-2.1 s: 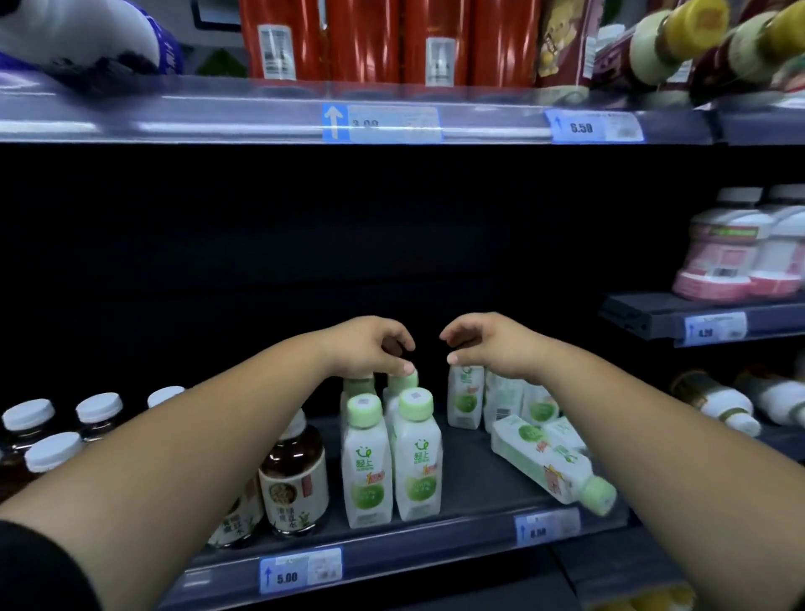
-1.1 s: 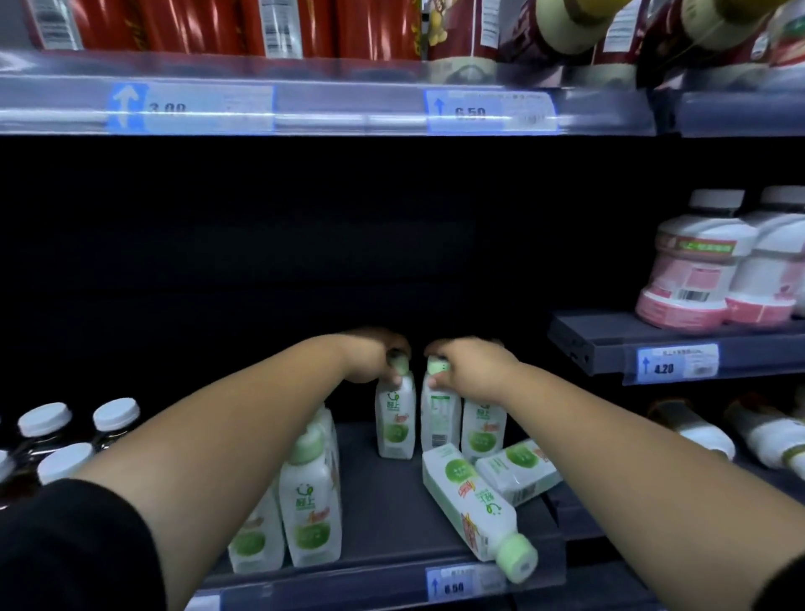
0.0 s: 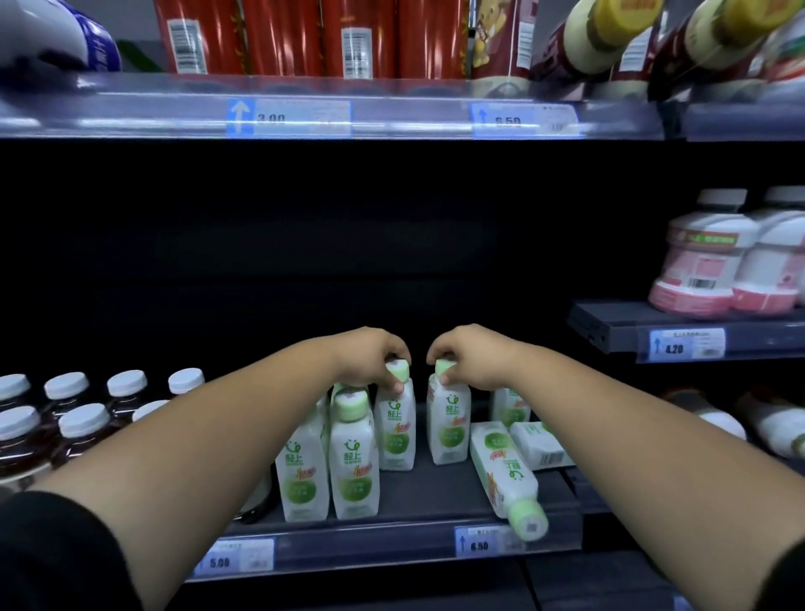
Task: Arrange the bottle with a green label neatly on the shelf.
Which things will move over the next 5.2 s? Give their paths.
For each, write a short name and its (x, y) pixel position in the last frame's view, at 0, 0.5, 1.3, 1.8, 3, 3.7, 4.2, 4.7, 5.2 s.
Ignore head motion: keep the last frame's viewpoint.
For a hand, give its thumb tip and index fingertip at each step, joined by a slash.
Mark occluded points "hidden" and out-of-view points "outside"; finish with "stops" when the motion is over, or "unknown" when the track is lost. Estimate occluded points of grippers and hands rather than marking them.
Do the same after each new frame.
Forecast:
white bottle with green label: (395, 422) (396, 422) (418, 416) stops
white bottle with green label: (506, 475) (506, 475) (508, 478) (516, 480) (477, 451) (404, 454) (402, 457) (391, 467) (391, 467)
white bottle with green label: (542, 445) (542, 445) (554, 442) (561, 447) (533, 446) (456, 449) (450, 452) (441, 458) (441, 458)
white bottle with green label: (509, 403) (509, 403) (509, 403) (509, 403) (509, 403) (509, 403) (509, 403) (512, 396) (493, 413)
left hand: (404, 388)/(411, 361) (404, 391)/(410, 356) (515, 523)/(550, 480) (542, 538)/(567, 496) (505, 421)/(493, 384) (420, 422)/(425, 396) (412, 422)/(419, 404) (458, 404)/(461, 358) (463, 431)/(471, 401)
right hand: (438, 379)/(427, 361) (424, 385)/(413, 356) (607, 468)/(580, 414) (619, 464)/(608, 437) (537, 409)/(534, 379) (453, 413)/(445, 388) (449, 415)/(441, 393) (506, 358)/(509, 329) (488, 373)/(481, 355)

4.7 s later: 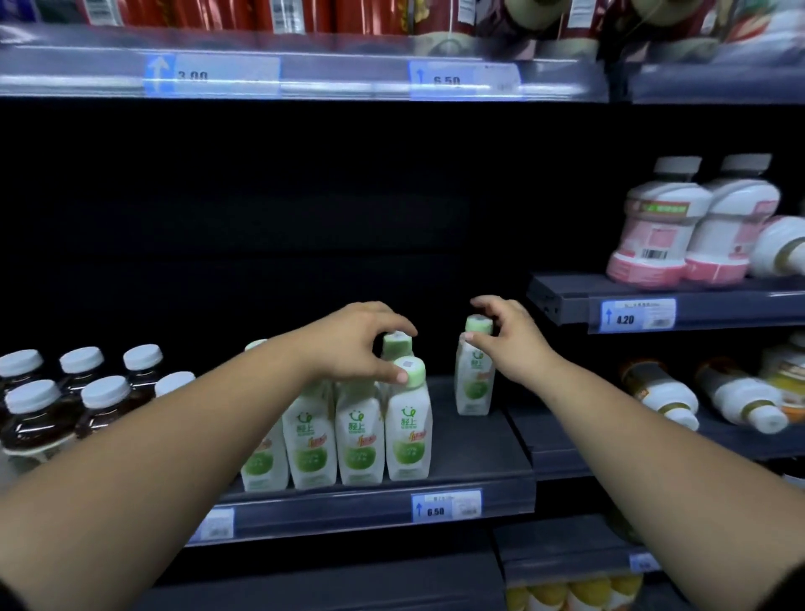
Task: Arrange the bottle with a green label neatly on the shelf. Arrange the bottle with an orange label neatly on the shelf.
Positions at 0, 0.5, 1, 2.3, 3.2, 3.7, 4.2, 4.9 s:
white bottle with green label: (474, 369) (453, 386) (440, 396) stops
left hand: (410, 376)/(417, 332) (415, 403)/(426, 374) (411, 406)/(434, 366) (326, 424)/(337, 332) (453, 457)/(455, 365) (779, 561)/(754, 457) (680, 462)/(691, 401) (667, 433)/(690, 416)
right hand: (466, 332)/(471, 303) (447, 347)/(441, 329) (430, 358)/(424, 338) (331, 405)/(347, 331) (479, 434)/(490, 357) outside (744, 447)/(746, 404) (747, 427)/(752, 407)

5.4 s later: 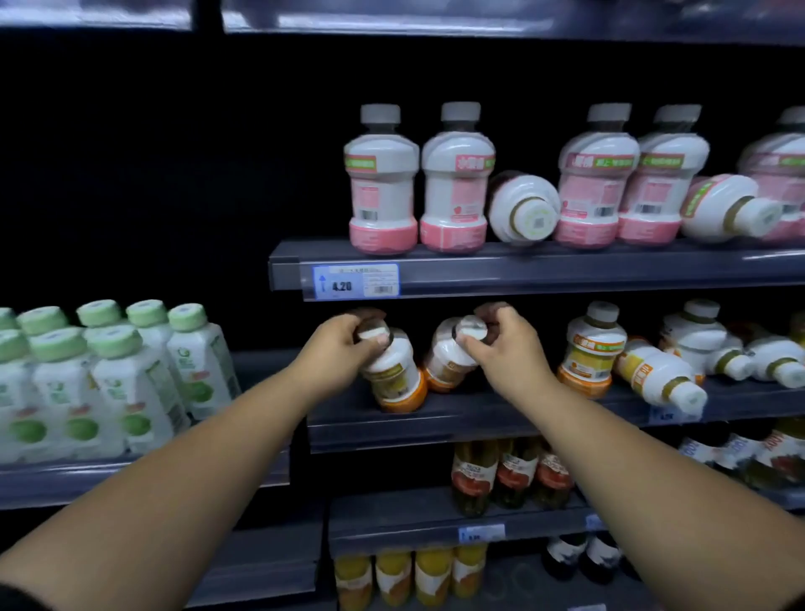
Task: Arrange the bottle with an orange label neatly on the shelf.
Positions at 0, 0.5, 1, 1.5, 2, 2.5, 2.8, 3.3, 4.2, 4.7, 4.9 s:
white bottle with orange label: (391, 369) (381, 366) (378, 367) (362, 368) (356, 368) (353, 368) (353, 369) (346, 368) (350, 362) stops
white bottle with orange label: (452, 354) (435, 364) (435, 364) (425, 365) (416, 366) (410, 365) (412, 365) (400, 366) (403, 357) stops
left hand: (386, 341)/(385, 320) (390, 370)/(382, 312) (386, 358)/(377, 314) (378, 349)/(364, 328) (364, 354)/(353, 328) (363, 357)/(352, 331) (364, 357)/(349, 329) (351, 354)/(340, 332) (516, 375)/(488, 322) (636, 358)/(585, 313) (628, 353)/(589, 316)
right hand: (458, 339)/(474, 320) (437, 367)/(435, 312) (433, 356)/(435, 314) (416, 361)/(429, 321) (409, 362)/(425, 319) (406, 345)/(406, 317) (406, 361)/(414, 319) (397, 360)/(404, 319) (539, 365)/(546, 324) (672, 383)/(677, 352) (671, 404)/(696, 379)

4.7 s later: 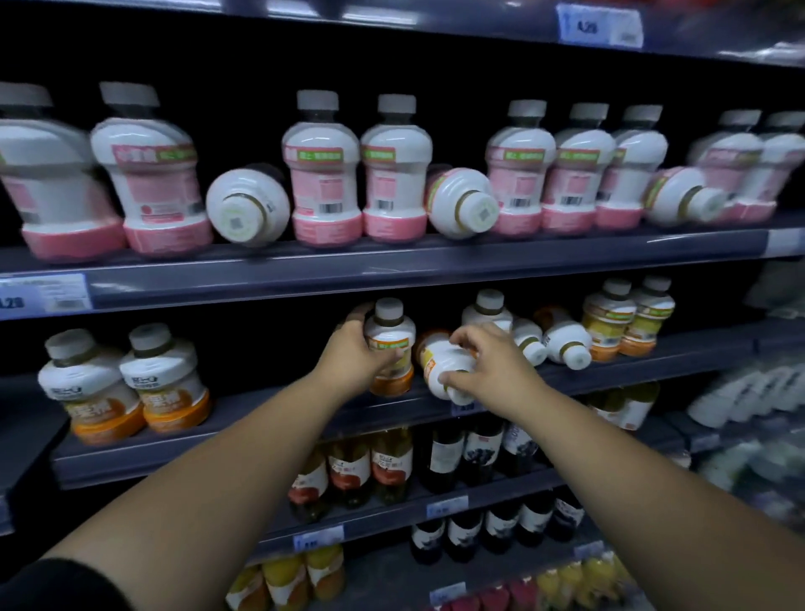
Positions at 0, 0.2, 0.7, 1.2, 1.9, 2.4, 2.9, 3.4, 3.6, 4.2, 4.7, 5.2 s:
white bottle with orange label: (390, 346) (390, 348) (307, 361) (289, 361) (271, 366) (266, 368) (266, 367) (263, 367) (261, 367) (231, 373) stops
white bottle with orange label: (445, 364) (443, 366) (381, 355) (355, 354) (346, 357) (339, 356) (336, 358) (327, 358) (324, 358) (292, 364) (284, 365) (287, 356)
left hand: (409, 354)/(377, 309) (412, 348)/(386, 311) (330, 356)/(297, 320) (287, 336)/(279, 303) (287, 345)/(268, 322) (271, 355)/(250, 324) (262, 361)/(258, 313) (257, 359)/(259, 310) (258, 360)/(262, 302) (227, 365)/(229, 310) (229, 365)/(219, 313) (447, 366)/(429, 318)
right hand: (440, 377)/(450, 344) (438, 398)/(464, 371) (393, 338)/(398, 306) (349, 358)/(356, 306) (334, 358)/(346, 309) (336, 361)/(343, 307) (341, 354)/(333, 309) (324, 359)/(325, 313) (325, 355)/(319, 314) (291, 353)/(294, 313) (285, 361)/(291, 316) (490, 348)/(486, 317)

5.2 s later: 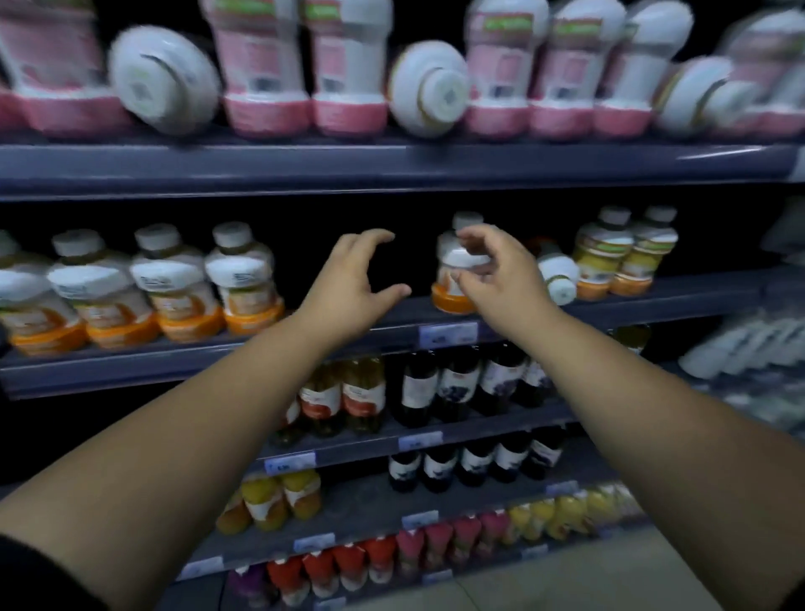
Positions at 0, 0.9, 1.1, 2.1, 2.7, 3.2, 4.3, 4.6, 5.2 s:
white bottle with orange label: (460, 265) (409, 269) (357, 274) hidden (300, 268) stops
white bottle with orange label: (496, 270) (496, 270) (496, 270) (496, 270) (465, 264) (360, 271) (363, 273) (362, 273) (364, 266)
left hand: (407, 289)/(391, 236) (388, 303)/(382, 244) (287, 298)/(295, 250) (344, 284)/(348, 217) (363, 286)/(368, 226) (304, 289)/(292, 233) (302, 288)/(291, 228) (308, 290)/(294, 223) (417, 304)/(432, 240)
right hand: (456, 271)/(454, 236) (401, 281)/(423, 232) (352, 292)/(371, 238) (440, 289)/(451, 241) (472, 286)/(487, 266) (348, 265)/(355, 222) (348, 313)/(381, 268) (351, 315)/(384, 235) (538, 293)/(554, 259)

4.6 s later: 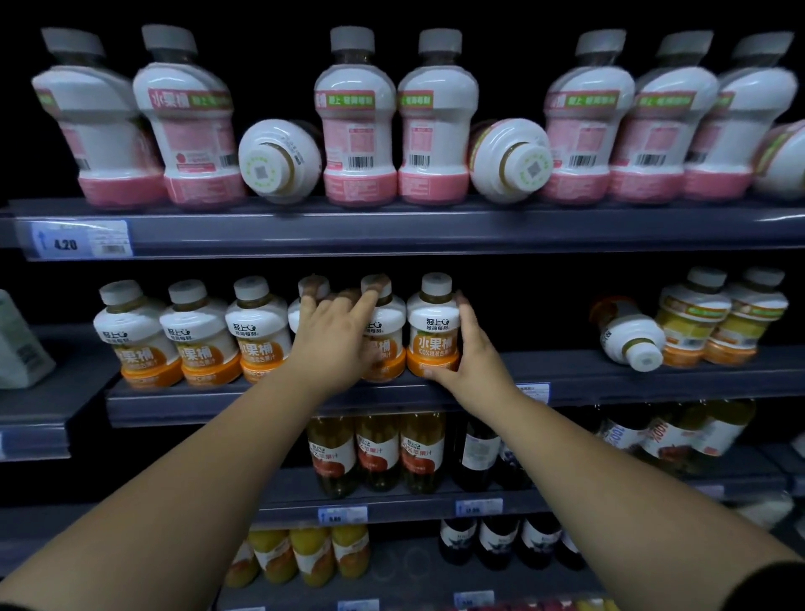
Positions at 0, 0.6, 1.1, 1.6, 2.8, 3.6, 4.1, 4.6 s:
white bottle with orange label: (630, 334) (630, 330) (559, 322) (504, 327) (492, 326) stops
white bottle with orange label: (691, 317) (691, 317) (691, 317) (691, 317) (691, 317) (691, 318) (664, 317) (666, 317)
white bottle with orange label: (747, 317) (747, 317) (747, 317) (747, 317) (747, 317) (755, 313) (728, 316) (714, 318)
left hand: (382, 343)/(374, 278) (489, 362)/(506, 298) (453, 349)/(469, 290) (430, 340)/(448, 280) (476, 341)/(484, 285) (735, 302)/(694, 267) (681, 347)/(650, 299) (732, 348)/(640, 311)
right hand: (421, 369)/(458, 292) (623, 357)/(640, 321) (568, 325)/(571, 283) (488, 344)/(521, 276) (488, 331)/(503, 282) (755, 309)/(764, 280) (733, 348)/(779, 287) (715, 350)/(754, 290)

